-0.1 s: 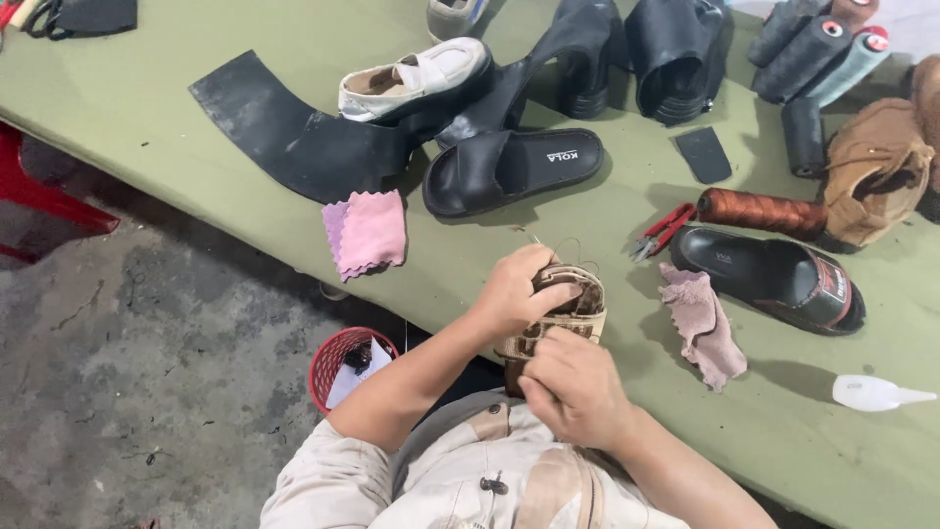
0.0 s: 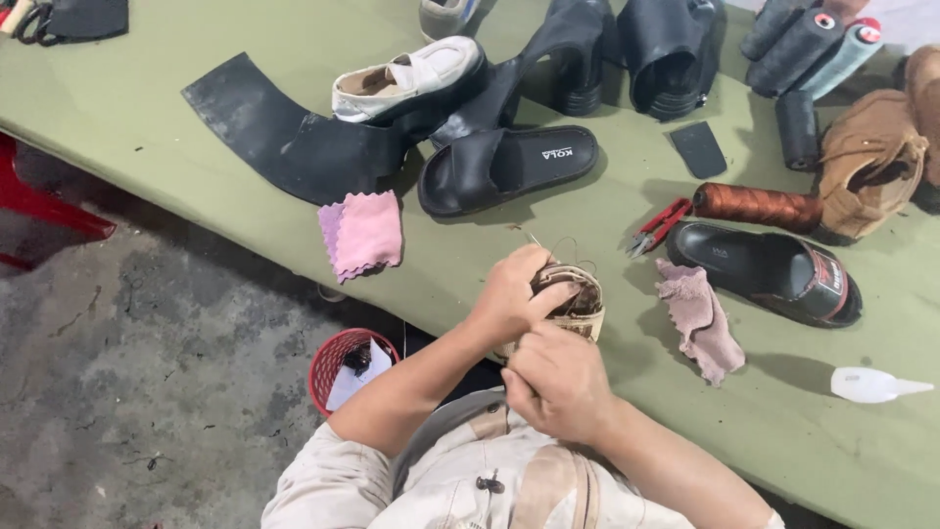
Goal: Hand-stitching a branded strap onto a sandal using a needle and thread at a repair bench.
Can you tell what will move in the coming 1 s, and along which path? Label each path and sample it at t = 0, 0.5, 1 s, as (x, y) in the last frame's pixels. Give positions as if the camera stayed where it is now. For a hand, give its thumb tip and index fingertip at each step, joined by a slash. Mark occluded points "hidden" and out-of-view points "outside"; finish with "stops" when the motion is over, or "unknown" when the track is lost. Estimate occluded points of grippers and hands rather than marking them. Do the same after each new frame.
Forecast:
left hand: (570, 286)/(546, 283) (563, 281)/(536, 276) (547, 268)/(529, 262)
right hand: (508, 365)/(532, 380) (454, 331)/(474, 345) (500, 367)/(506, 342)

